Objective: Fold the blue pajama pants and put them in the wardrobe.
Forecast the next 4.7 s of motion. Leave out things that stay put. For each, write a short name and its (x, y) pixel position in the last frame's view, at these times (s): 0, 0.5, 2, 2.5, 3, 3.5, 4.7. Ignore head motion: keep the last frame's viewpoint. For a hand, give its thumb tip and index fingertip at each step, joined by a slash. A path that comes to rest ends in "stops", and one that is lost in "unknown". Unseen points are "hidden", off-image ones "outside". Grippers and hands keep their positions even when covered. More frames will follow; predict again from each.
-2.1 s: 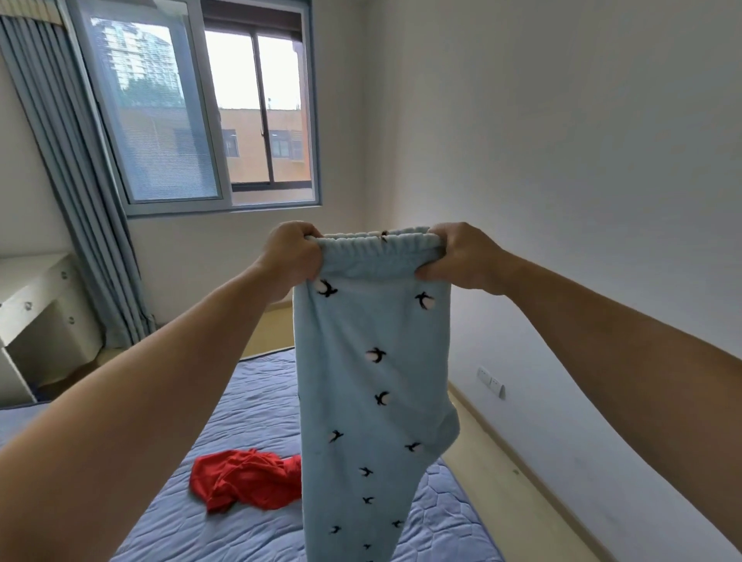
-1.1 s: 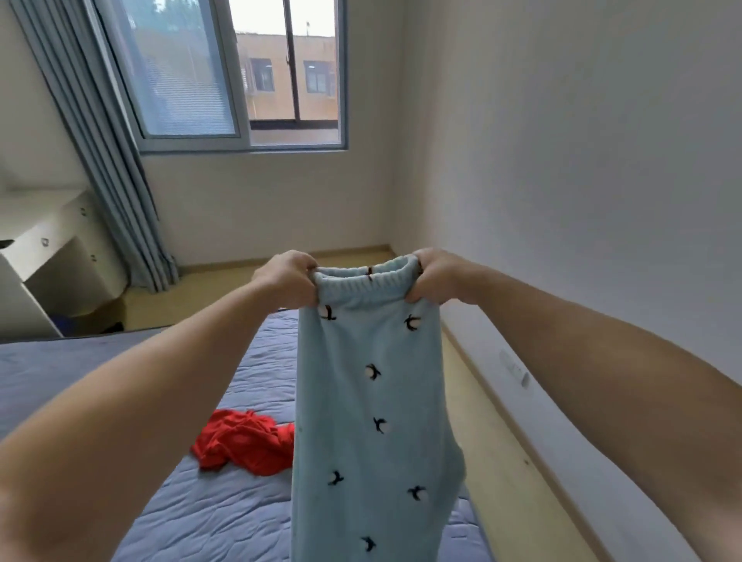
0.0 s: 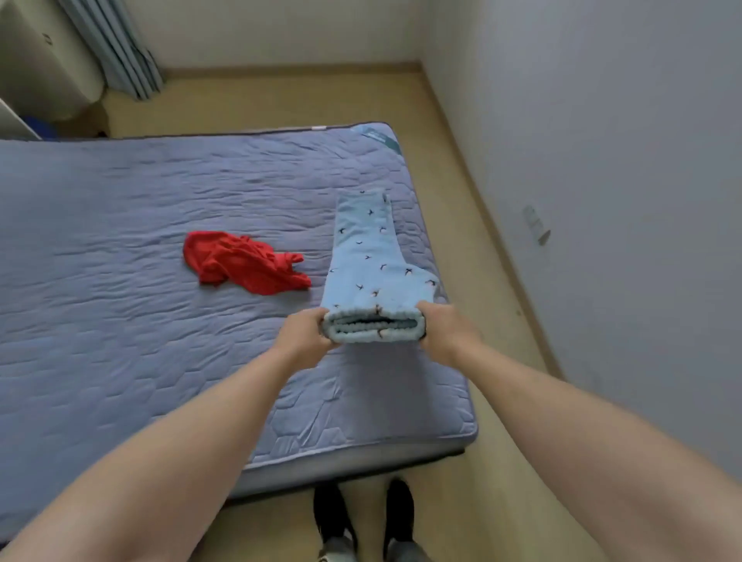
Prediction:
light blue patterned pajama pants: (373, 272) (390, 395) (382, 344) (381, 345) (380, 346) (382, 338) (386, 347)
left hand: (341, 344)/(338, 328) (355, 519)/(351, 505) (357, 293)/(355, 285) (354, 293)/(350, 290) (362, 292)/(361, 274) (360, 288)/(358, 285) (397, 331)/(353, 324)
right hand: (424, 328)/(421, 325) (448, 508)/(446, 500) (394, 293)/(393, 287) (387, 290)/(386, 287) (389, 287)/(390, 284) (391, 283)/(389, 278) (374, 297)/(373, 293)

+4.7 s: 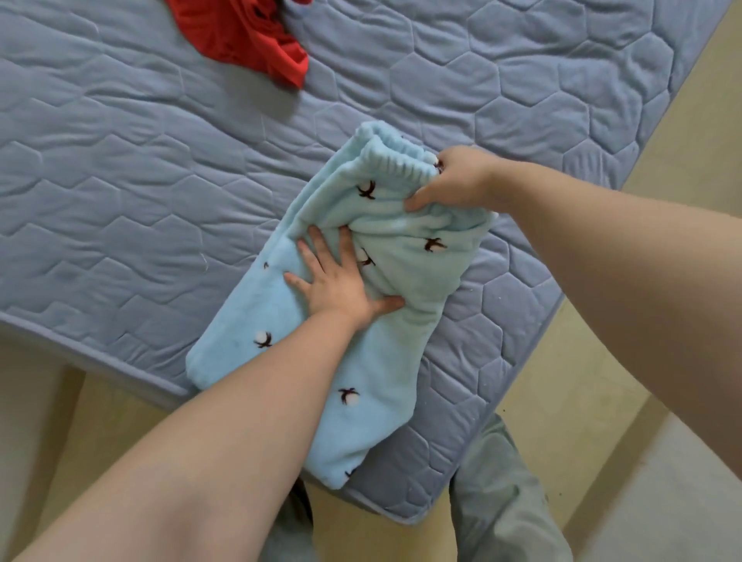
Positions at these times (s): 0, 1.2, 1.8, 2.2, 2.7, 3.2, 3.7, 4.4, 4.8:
light blue patterned pajama pants: (359, 324) (257, 384) (275, 390) (278, 392) outside hidden hidden hidden hidden
left hand: (411, 299)/(339, 225) (191, 397)/(182, 379) (235, 417)/(245, 407) (241, 418)/(244, 409) outside/(141, 550) unknown
right hand: (401, 207)/(416, 189) (270, 447)/(277, 461) (275, 455)/(248, 444) (281, 429)/(269, 417) outside unknown

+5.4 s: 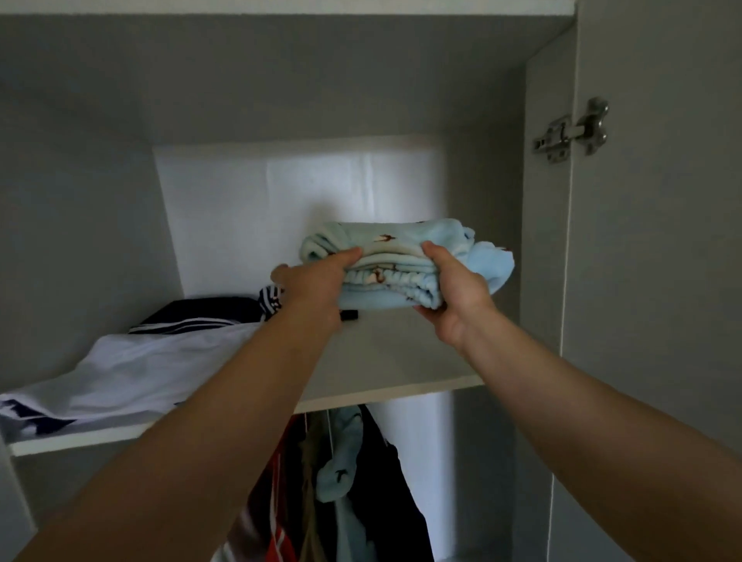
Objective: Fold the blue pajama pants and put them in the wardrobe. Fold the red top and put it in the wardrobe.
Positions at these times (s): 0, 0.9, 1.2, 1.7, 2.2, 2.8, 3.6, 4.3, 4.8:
light blue patterned pajama pants: (397, 260) (420, 268) (425, 264) (425, 266) (417, 273) (417, 273) hidden hidden hidden
left hand: (364, 245)/(318, 260) (405, 301)/(410, 264) (416, 295)/(422, 265) (410, 305)/(414, 273) (406, 298)/(409, 300) (568, 510)/(584, 500) unknown
right hand: (416, 246)/(413, 263) (437, 284)/(436, 272) (444, 280)/(443, 271) (446, 287)/(450, 272) (456, 273)/(454, 291) (654, 546)/(660, 506) unknown

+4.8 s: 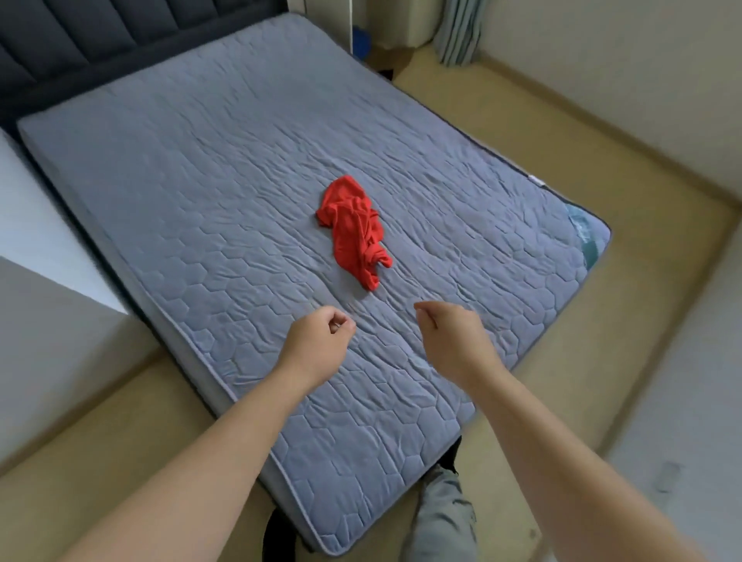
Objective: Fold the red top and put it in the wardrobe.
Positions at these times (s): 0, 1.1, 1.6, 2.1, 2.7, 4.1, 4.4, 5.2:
red polo shirt: (354, 229) (354, 234) (379, 253) (366, 405) (291, 351) (325, 311) (332, 274) (334, 280)
left hand: (350, 321)/(348, 330) (383, 291)/(376, 283) (381, 292)/(389, 286) (336, 323)/(358, 315) (169, 286)/(159, 291) (89, 260)/(128, 242) (109, 209)/(114, 252) (123, 243)/(134, 240)
right hand: (430, 310)/(428, 318) (429, 308)/(421, 304) (416, 309)/(413, 291) (373, 343)/(371, 339) (280, 314)/(276, 300) (383, 234)/(437, 232) (439, 195)/(460, 195) (460, 176)/(486, 159)

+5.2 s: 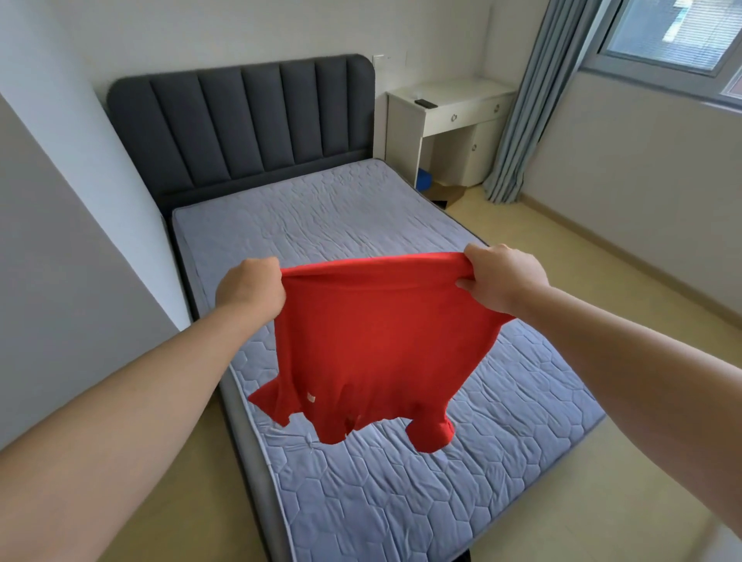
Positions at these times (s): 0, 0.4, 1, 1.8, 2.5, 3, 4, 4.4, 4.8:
red polo shirt: (371, 342) (363, 339) (371, 354) (340, 342) (348, 397) (322, 314) (338, 374) (348, 403) (363, 444)
left hand: (262, 284)/(267, 283) (319, 257)/(312, 272) (316, 264)/(330, 266) (277, 277)/(285, 264) (242, 402)/(270, 407) (221, 272)/(229, 264) (292, 458)/(305, 437) (300, 498)/(310, 477) outside/(327, 547)
right hand: (459, 275)/(475, 267) (368, 265)/(364, 276) (363, 265)/(364, 281) (410, 297)/(410, 308) (454, 361)/(453, 357) (385, 234)/(377, 226) (399, 410)/(389, 407) (406, 461)/(410, 456) (434, 518)/(438, 523)

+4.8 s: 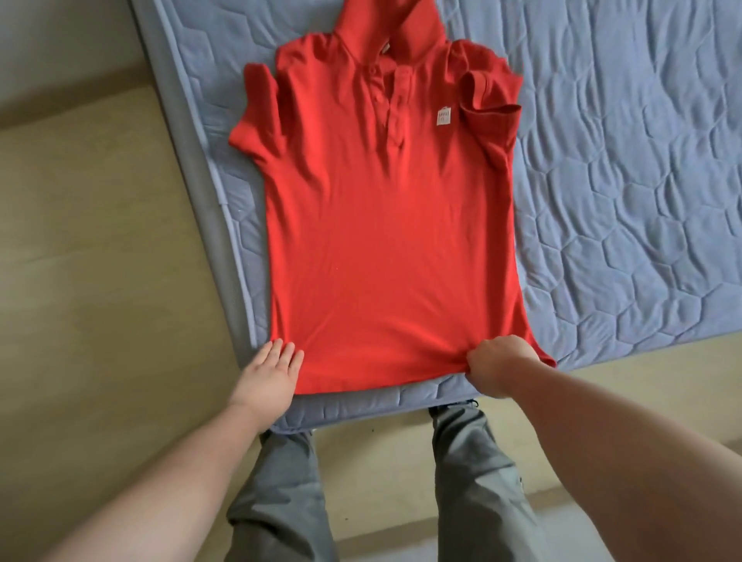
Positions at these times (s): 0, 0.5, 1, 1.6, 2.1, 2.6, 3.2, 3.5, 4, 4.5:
red polo shirt: (391, 220) (393, 230) (396, 232) (385, 222) (383, 226) (379, 225) (397, 231) (418, 233) (434, 230) (422, 233)
left hand: (282, 369)/(301, 341) (333, 330)/(316, 333) (257, 145)/(230, 156) (244, 171)/(230, 165) (214, 143)/(211, 154) (307, 190)/(301, 160) (373, 180)/(373, 155) (436, 118)/(445, 107) (518, 88)/(481, 98) (388, 75)/(376, 61)
right hand: (472, 363)/(472, 364) (462, 361)/(459, 364) (346, 222)/(342, 207) (288, 177)/(302, 115) (278, 171)/(279, 115) (317, 118)/(311, 120) (457, 146)/(465, 109) (505, 145)/(508, 131) (471, 192)/(468, 185) (467, 140)/(466, 130)

